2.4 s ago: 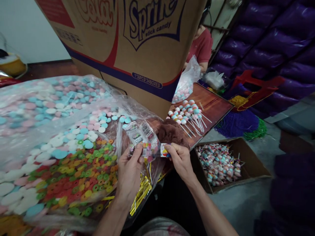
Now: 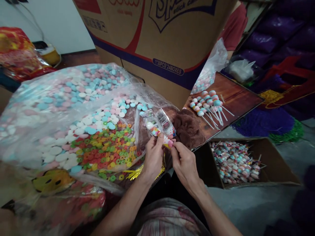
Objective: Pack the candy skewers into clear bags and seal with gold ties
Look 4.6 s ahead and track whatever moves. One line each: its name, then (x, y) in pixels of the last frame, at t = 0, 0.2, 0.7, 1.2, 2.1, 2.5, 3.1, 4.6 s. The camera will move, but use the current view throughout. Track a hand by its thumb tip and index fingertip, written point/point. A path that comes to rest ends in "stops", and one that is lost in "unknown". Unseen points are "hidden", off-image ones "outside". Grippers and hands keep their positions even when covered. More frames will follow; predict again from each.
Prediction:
clear printed candy bag: (158, 133) (155, 132) (149, 133) (133, 133) (144, 129) (157, 129) (160, 133) (165, 132)
pastel marshmallow candy skewer: (159, 134) (155, 133) (150, 135) (134, 136) (143, 133) (156, 132) (160, 135) (165, 135)
gold twist tie: hidden hidden hidden hidden (164, 151) (149, 147) (157, 148) (165, 152)
left hand: (164, 132)/(167, 135) (160, 132)/(163, 135) (162, 142)/(165, 143) (144, 145)/(146, 139) (142, 143)/(144, 151) (153, 147)/(149, 145) (157, 144)/(156, 148) (163, 146)/(162, 145)
right hand: (174, 147)/(169, 151) (173, 155)/(173, 163) (162, 153)/(162, 160) (152, 157)/(153, 167) (167, 150)/(166, 152) (155, 152)/(157, 154) (160, 148)/(160, 152) (168, 151)/(161, 149)

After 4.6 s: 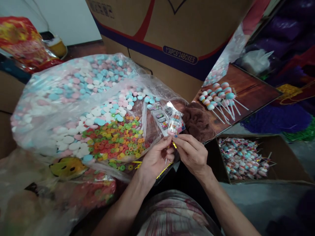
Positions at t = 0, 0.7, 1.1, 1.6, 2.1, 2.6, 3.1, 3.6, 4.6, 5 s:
clear printed candy bag: (175, 124) (179, 134) (170, 126) (219, 133) hidden hidden hidden hidden hidden hidden
pastel marshmallow candy skewer: (174, 127) (181, 133) (172, 129) (219, 135) hidden hidden hidden hidden hidden hidden
gold twist tie: (174, 144) (182, 134) (180, 141) (218, 151) hidden hidden hidden hidden hidden hidden
clear printed candy bag: hidden hidden hidden hidden hidden (171, 116) (180, 122) (200, 123) (179, 125) (178, 126)
left hand: (172, 137)/(171, 137) (167, 134)/(177, 145) (181, 138)/(183, 136) (199, 146)/(198, 151) (174, 126)/(174, 124) (176, 119)/(174, 121) (175, 120)/(175, 122) (188, 123)/(187, 127) (180, 122)/(177, 124) (171, 119)/(170, 123)
right hand: (177, 143)/(170, 141) (188, 134)/(186, 138) (183, 141)/(180, 144) (218, 153)/(217, 158) (235, 143)/(230, 142) (188, 144)/(185, 144) (191, 124)/(189, 128) (205, 124)/(206, 131) (189, 129)/(188, 133) (188, 125)/(189, 137)

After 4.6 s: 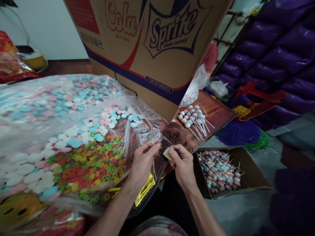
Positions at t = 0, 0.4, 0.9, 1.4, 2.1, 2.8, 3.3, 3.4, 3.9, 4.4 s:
clear printed candy bag: (160, 145) (159, 146) (162, 143) (148, 139) (146, 140) (149, 143) (148, 144) (147, 145) (148, 144) (144, 142)
pastel marshmallow candy skewer: hidden hidden hidden (186, 123) (171, 148) (164, 150) (162, 152) (162, 153) (161, 151) (154, 151)
left hand: (161, 143)/(158, 144) (152, 140)/(152, 143) (153, 137)/(150, 142) (138, 134)/(137, 138) (136, 135)/(137, 138) (145, 137)/(144, 137) (141, 138)/(140, 141) (139, 138)/(139, 141) (142, 137)/(147, 140) (145, 137)/(152, 142)
right hand: (169, 149)/(169, 152) (168, 144)/(170, 156) (172, 141)/(178, 151) (193, 129)/(191, 130) (185, 159)/(183, 159) (177, 160)/(175, 163) (175, 161)/(173, 165) (176, 161)/(174, 166) (174, 160)/(173, 164) (166, 160)/(164, 165)

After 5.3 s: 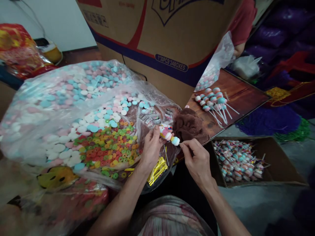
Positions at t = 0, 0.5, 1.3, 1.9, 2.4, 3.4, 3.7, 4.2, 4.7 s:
clear printed candy bag: (158, 130) (161, 131) (159, 130) (161, 127) (163, 126) (163, 125) (159, 126) (149, 125) (134, 125)
pastel marshmallow candy skewer: (169, 136) (167, 137) (166, 138) (165, 132) (165, 130) (163, 125) (159, 127) (150, 126) (134, 127)
left hand: (159, 124)/(165, 128) (163, 126)/(163, 127) (158, 125)/(158, 126) (168, 130)/(171, 131) (168, 130)/(173, 132) (169, 135)/(176, 140) (167, 136)/(174, 140) (156, 144)/(161, 140) (137, 137)/(136, 142)
right hand: (183, 144)/(182, 148) (177, 148)/(175, 151) (176, 151)/(173, 153) (176, 143)/(172, 144) (172, 150)/(169, 154) (173, 149)/(172, 156) (167, 151)/(168, 160) (158, 146)/(157, 160) (151, 164)/(147, 162)

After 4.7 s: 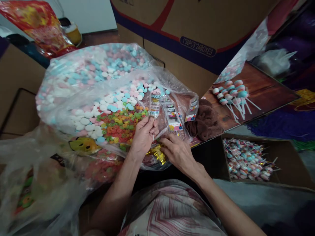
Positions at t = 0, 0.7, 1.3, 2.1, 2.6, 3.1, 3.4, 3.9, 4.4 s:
clear printed candy bag: (155, 105) (148, 100) (149, 100) (162, 117) (183, 116) (184, 114) (187, 115) (187, 115) (183, 112)
pastel marshmallow candy skewer: (155, 108) (148, 103) (148, 102) (162, 119) (182, 118) (183, 116) (185, 117) (186, 117) (183, 115)
gold twist tie: hidden hidden (149, 148) (171, 128) (173, 127) (177, 131) (179, 131) (180, 128) (180, 128)
left hand: (157, 116)/(154, 121) (150, 112)/(145, 117) (150, 112)/(146, 117) (162, 120)/(158, 121) (176, 128)/(174, 129) (176, 128)/(170, 133) (181, 126)/(175, 130) (182, 128)/(181, 128) (181, 127)/(176, 127)
right hand: (164, 145)/(160, 143) (154, 150)/(152, 150) (154, 146)/(153, 147) (172, 131)/(169, 133) (175, 129)/(178, 133) (181, 130)/(184, 133) (181, 129)/(182, 131) (182, 129)/(185, 133) (185, 130)/(180, 129)

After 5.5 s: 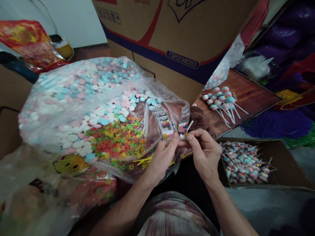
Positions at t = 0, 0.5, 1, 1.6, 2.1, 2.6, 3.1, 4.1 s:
clear printed candy bag: (181, 138) (188, 137) (177, 122) (180, 122) (241, 118) hidden hidden hidden
pastel marshmallow candy skewer: (182, 136) (189, 137) (179, 124) (181, 125) (240, 120) hidden hidden hidden
gold twist tie: (185, 136) (185, 137) (186, 137) (185, 138) (234, 136) hidden hidden hidden
clear printed candy bag: (164, 123) (164, 123) (164, 123) (164, 123) (164, 123) (165, 123) (169, 123) (170, 132)
left hand: (179, 133)/(191, 147) (183, 134)/(193, 146) (189, 138)/(194, 139) (181, 138)/(182, 147) (165, 130)/(163, 130) (167, 124)/(166, 121) (177, 121)/(177, 122) (175, 129)/(173, 129)
right hand: (189, 135)/(189, 139) (195, 140)/(193, 143) (195, 145)/(188, 143) (188, 143)/(185, 147) (237, 142)/(234, 145) (210, 141)/(207, 139) (183, 125)/(182, 125) (187, 138)/(186, 132)

